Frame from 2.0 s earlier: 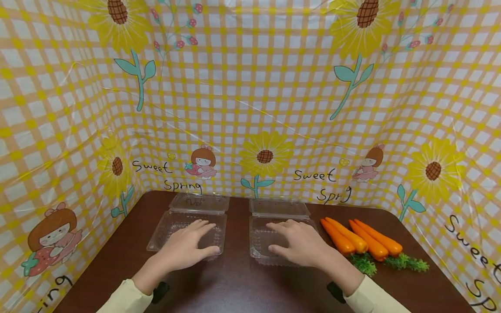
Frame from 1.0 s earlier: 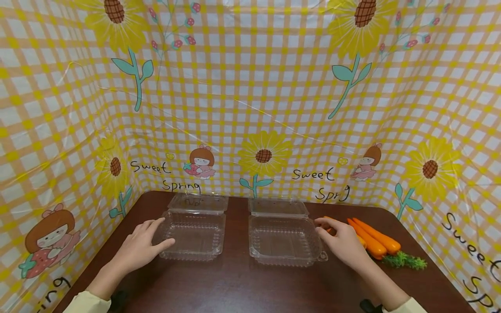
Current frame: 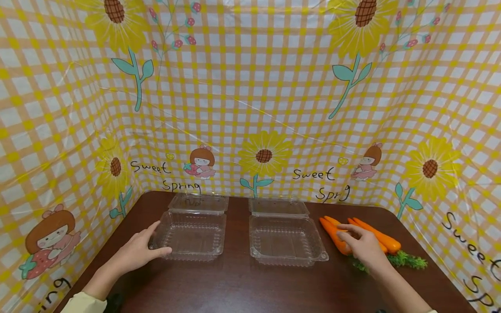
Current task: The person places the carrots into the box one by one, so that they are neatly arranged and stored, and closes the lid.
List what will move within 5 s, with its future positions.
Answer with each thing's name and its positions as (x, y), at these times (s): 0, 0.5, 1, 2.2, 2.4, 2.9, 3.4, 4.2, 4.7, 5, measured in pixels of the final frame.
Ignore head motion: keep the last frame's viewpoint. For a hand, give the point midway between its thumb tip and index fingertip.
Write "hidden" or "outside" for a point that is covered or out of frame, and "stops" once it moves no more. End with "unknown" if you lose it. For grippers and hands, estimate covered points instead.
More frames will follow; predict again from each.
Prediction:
deep orange toy carrot: (335, 237) (335, 237) (335, 237) (334, 238) (334, 239) (334, 239) (333, 230) (317, 206) (289, 198) (269, 198)
right hand: (347, 226) (355, 232) (357, 236) (354, 244) (354, 244) (354, 244) (355, 234) (341, 213) (314, 202) (295, 200)

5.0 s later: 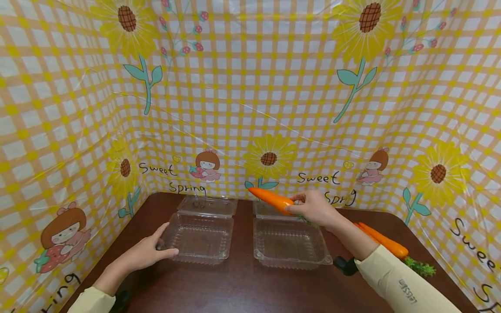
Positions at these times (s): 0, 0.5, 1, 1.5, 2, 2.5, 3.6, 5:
deep orange toy carrot: (273, 200) (246, 202) (225, 211) (207, 219) (203, 230) stops
right hand: (299, 202) (271, 203) (250, 211) (234, 218) (229, 228) (232, 232) (227, 229) (232, 225)

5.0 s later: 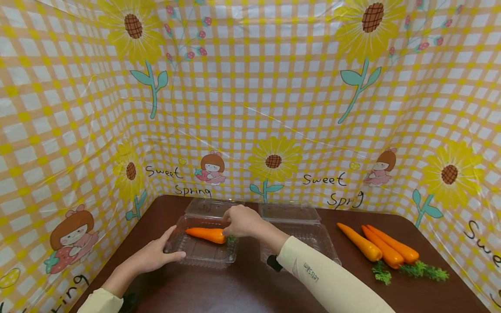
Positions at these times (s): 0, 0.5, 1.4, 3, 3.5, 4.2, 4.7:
right hand: (236, 227) (256, 225) (312, 219) (380, 234) (384, 243) (382, 250) (381, 250)

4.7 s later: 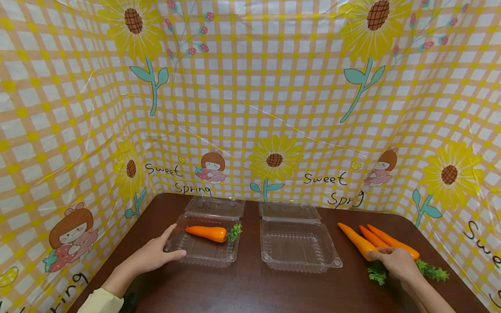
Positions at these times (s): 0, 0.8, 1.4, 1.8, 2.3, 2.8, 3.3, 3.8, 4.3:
yellow-orange toy carrot: (359, 243) (352, 227) (322, 213) (297, 207) (265, 209) (236, 218) (212, 225) (205, 234) (203, 239)
right hand: (381, 249) (376, 232) (345, 217) (321, 211) (291, 210) (263, 217) (239, 223) (228, 231) (231, 241)

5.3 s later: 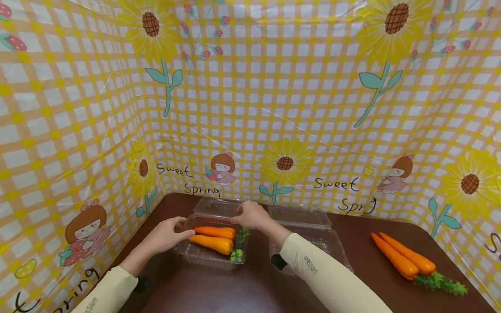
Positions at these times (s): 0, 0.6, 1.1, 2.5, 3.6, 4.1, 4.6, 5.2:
left hand: (206, 224) (206, 211) (211, 214) (207, 197) (193, 216) (190, 234) (191, 236) (191, 248)
right hand: (247, 217) (259, 212) (258, 216) (262, 208) (257, 226) (258, 237) (258, 245) (259, 258)

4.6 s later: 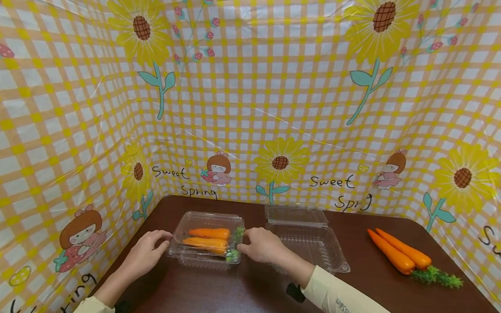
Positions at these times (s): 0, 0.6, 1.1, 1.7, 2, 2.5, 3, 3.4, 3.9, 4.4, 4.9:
left hand: (188, 237) (188, 249) (188, 252) (188, 249) (187, 248) (186, 248) (183, 234) (210, 229) (267, 244) (284, 243) (288, 243)
right hand: (255, 245) (255, 258) (252, 259) (248, 260) (247, 259) (249, 256) (252, 254) (274, 240) (305, 231) (329, 231) (347, 232)

